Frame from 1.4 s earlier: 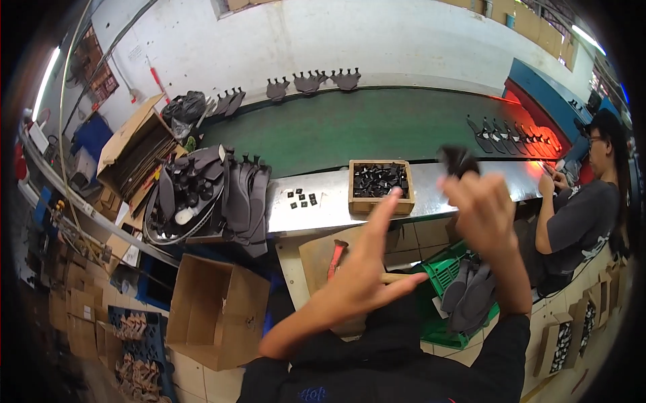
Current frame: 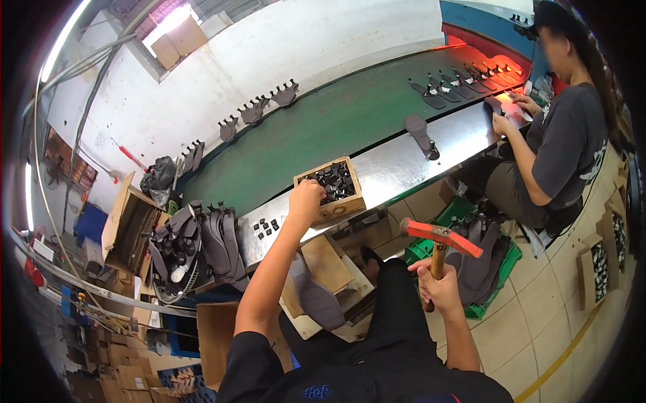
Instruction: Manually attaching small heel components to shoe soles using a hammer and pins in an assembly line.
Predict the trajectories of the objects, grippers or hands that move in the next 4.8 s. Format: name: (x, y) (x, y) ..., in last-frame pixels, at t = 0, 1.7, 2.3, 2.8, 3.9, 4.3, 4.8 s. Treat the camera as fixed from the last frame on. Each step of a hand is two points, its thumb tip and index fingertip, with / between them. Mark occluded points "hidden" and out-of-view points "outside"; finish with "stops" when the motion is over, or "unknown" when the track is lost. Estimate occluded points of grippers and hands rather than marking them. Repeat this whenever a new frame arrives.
red-headed hammer with wooden handle: (440, 245) (331, 228) (309, 239) (305, 259) (310, 269) (318, 269) (330, 257)
gray heeled shoe sole: (313, 294) (312, 294) (331, 301) stops
left hand: (321, 197)/(319, 194) (300, 255)/(281, 248) (312, 270)/(302, 266) (310, 272)/(303, 263) (310, 273)/(305, 262) (320, 281)/(270, 257) (313, 279)/(301, 261)
right hand: (420, 266)/(412, 271) (309, 275)/(310, 269) (305, 262)/(300, 256) (308, 270)/(298, 261) (324, 293)/(306, 267) (320, 294)/(303, 269) (334, 291)/(324, 264)

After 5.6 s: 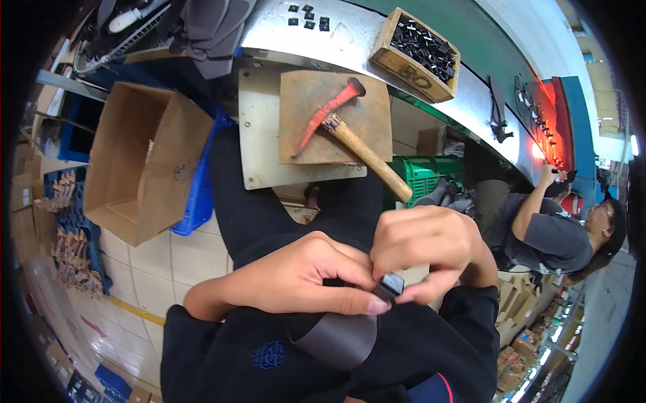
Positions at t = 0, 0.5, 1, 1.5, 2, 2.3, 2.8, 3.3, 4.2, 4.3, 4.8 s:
gray heeled shoe sole: (341, 338) (345, 360) (347, 367) (347, 372) (351, 364) (362, 350) (370, 332) (350, 340) (299, 281) (319, 256) hidden
small black heel tip: (391, 285) (402, 328) (398, 326) (404, 341) (404, 315) (405, 292) (402, 275) (392, 294) (357, 235) (391, 209) hidden
left hand: (376, 310)/(376, 303) (372, 345)/(373, 335) (374, 348)/(358, 334) (378, 354)/(364, 341) (374, 341)/(360, 328) (381, 314)/(373, 296) (384, 288)/(376, 279) (370, 309)/(378, 288) (297, 230)/(343, 240) (274, 237)/(323, 232) unknown
right hand: (396, 303)/(379, 272) (401, 331)/(391, 309) (400, 330)/(384, 310) (404, 339)/(396, 321) (405, 321)/(388, 292) (392, 309)/(387, 272) (391, 286)/(392, 256) (405, 313)/(375, 262) (373, 239)/(349, 220) (403, 218)/(380, 198) (468, 182)/(454, 165)

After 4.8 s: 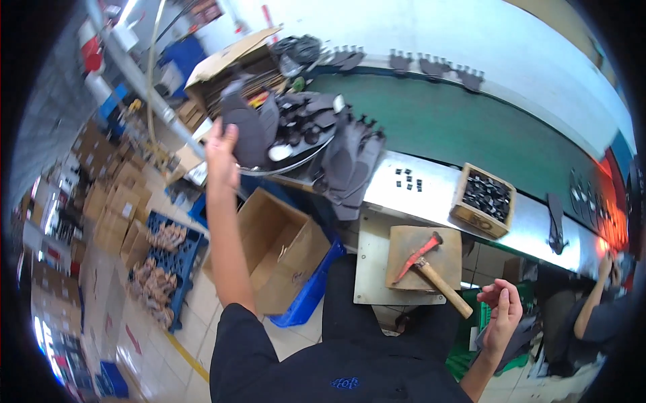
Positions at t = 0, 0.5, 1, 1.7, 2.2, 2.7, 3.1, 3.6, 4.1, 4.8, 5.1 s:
red-headed hammer with wooden handle: (427, 271) (427, 271) (427, 271) (446, 274) (494, 352) (469, 377) (464, 380) (502, 336) (481, 335) (435, 215) (422, 227)
gray heeled shoe sole: (242, 126) (247, 130) (257, 129) stops
gray heeled shoe sole: (556, 220) (557, 215) (567, 182) (405, 291) (419, 288) (417, 296) (427, 300) (427, 300) (427, 300) (412, 291) (412, 297)
small black heel tip: hidden hidden hidden hidden hidden hidden hidden (469, 182) (434, 335) (418, 234) (416, 240)
left hand: (235, 127)/(231, 116) (233, 121)/(226, 120) (447, 186)/(458, 127) (419, 236)/(391, 194) (423, 229)/(418, 208) (423, 224)/(413, 194) (459, 177)/(458, 171) (472, 191)/(470, 186) (432, 338)/(432, 332) (419, 239)/(417, 228) (415, 249)/(412, 237)
right hand: (505, 290)/(496, 280) (554, 236)/(560, 238) (553, 200)/(554, 186) (446, 307)/(457, 294) (473, 349)/(461, 356) (457, 370)/(453, 372) (448, 373)/(443, 374) (482, 330)/(482, 324) (437, 340)/(441, 329) (428, 238)/(427, 229) (423, 239)/(426, 235)

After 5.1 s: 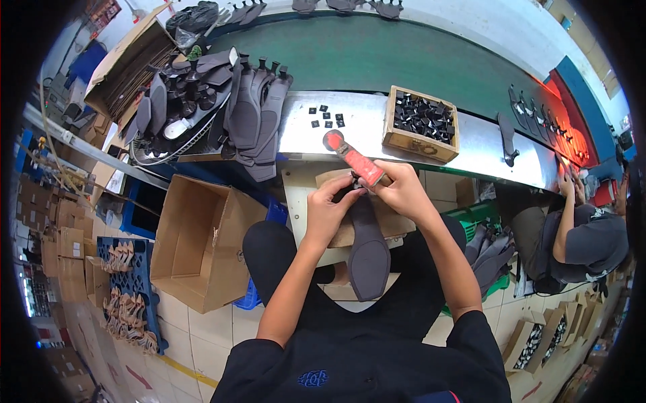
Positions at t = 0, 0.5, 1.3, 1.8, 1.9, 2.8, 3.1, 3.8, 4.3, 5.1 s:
red-headed hammer with wooden handle: (361, 166) (364, 173) (406, 188) (397, 188) (458, 191) (406, 189) (364, 219) (380, 218) stops
gray heeled shoe sole: (367, 250) (368, 251) (367, 247) (368, 244) (366, 245) (379, 314) (380, 344) (387, 363) (244, 111) (217, 83)
gray heeled shoe sole: hidden hidden (515, 137) (515, 137) (515, 137) (515, 137) (515, 137) (515, 137) (515, 137) (506, 122)
small black heel tip: (357, 182) (359, 189) (359, 182) (359, 179) (356, 181) (376, 247) (386, 292) (427, 324) hidden hidden
left hand: (359, 193)/(353, 180) (358, 193)/(355, 180) (362, 191)/(362, 179) (363, 199)/(339, 154) (364, 205)/(324, 148) (378, 261)/(381, 249) (387, 311)/(390, 310) (407, 338)/(420, 341) (236, 112)/(235, 98) (275, 178)/(273, 158)
right hand: (365, 180)/(369, 174) (372, 188)/(367, 173) (402, 230)/(413, 189) (402, 233)/(407, 193) (428, 249)/(436, 212) (414, 221)/(416, 186) (389, 258)/(382, 232) (430, 334)/(421, 316) (505, 206)/(489, 220) (517, 121)/(522, 120)

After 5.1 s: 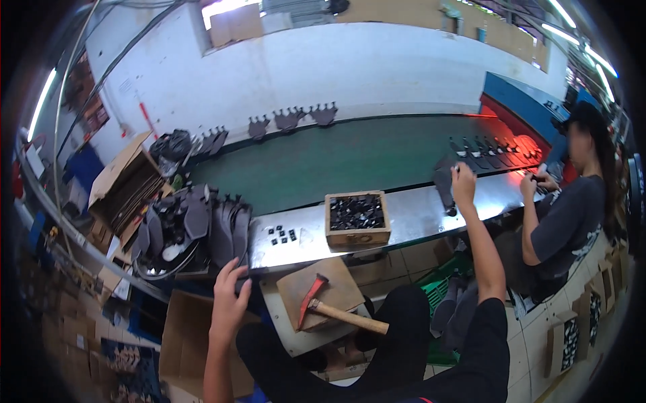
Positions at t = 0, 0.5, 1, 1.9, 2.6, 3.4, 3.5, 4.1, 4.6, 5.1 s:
red-headed hammer with wooden handle: (323, 308) (323, 308) (390, 293) (442, 277) (377, 253) (335, 259) (330, 266) (342, 274) (340, 276) (412, 264)
gray heeled shoe sole: (447, 176) (301, 314) (333, 312) (344, 305) (330, 293) (354, 318) stops
small black heel tip: hidden hidden hidden (368, 232) (348, 269) (330, 272) stops
left hand: (253, 282)/(249, 268) (320, 313)/(301, 277) (317, 261)/(303, 247) (360, 237)/(361, 232) (322, 252)/(309, 242) (331, 282)/(326, 272) (332, 282)/(326, 272) (331, 280)/(330, 269) (335, 288)/(306, 251) (338, 293)/(299, 250)
right hand: (457, 170)/(461, 166) (337, 324)/(323, 294) (398, 323)/(403, 320) (419, 288)/(415, 275) (354, 276)/(352, 267) (335, 273)/(333, 263) (334, 277)/(334, 267) (350, 294)/(346, 265) (354, 297)/(349, 271) (374, 299)/(365, 297)

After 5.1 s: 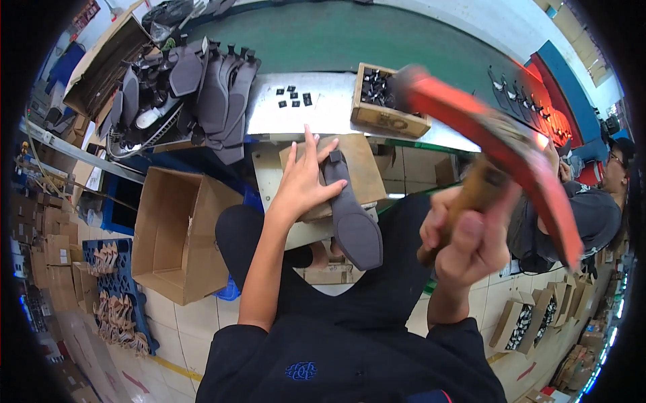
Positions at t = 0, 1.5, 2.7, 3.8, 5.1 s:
red-headed hammer with wooden handle: (490, 171) (339, 183) stops
gray heeled shoe sole: (352, 217) (345, 367) (345, 371) (366, 358) hidden
gray heeled shoe sole: hidden (471, 130) (471, 130) (471, 130) (467, 107)
small black heel tip: (335, 156) (386, 333) (387, 345) (371, 309) hidden
left hand: (342, 185)/(304, 123) (372, 345)/(379, 359) (367, 360)/(373, 363) (371, 322)/(371, 312) (388, 259)/(396, 249)
right hand: (419, 203)/(405, 197) (384, 346)/(375, 314) (388, 348)/(385, 322) (377, 314)/(353, 292) (487, 139)/(494, 140)

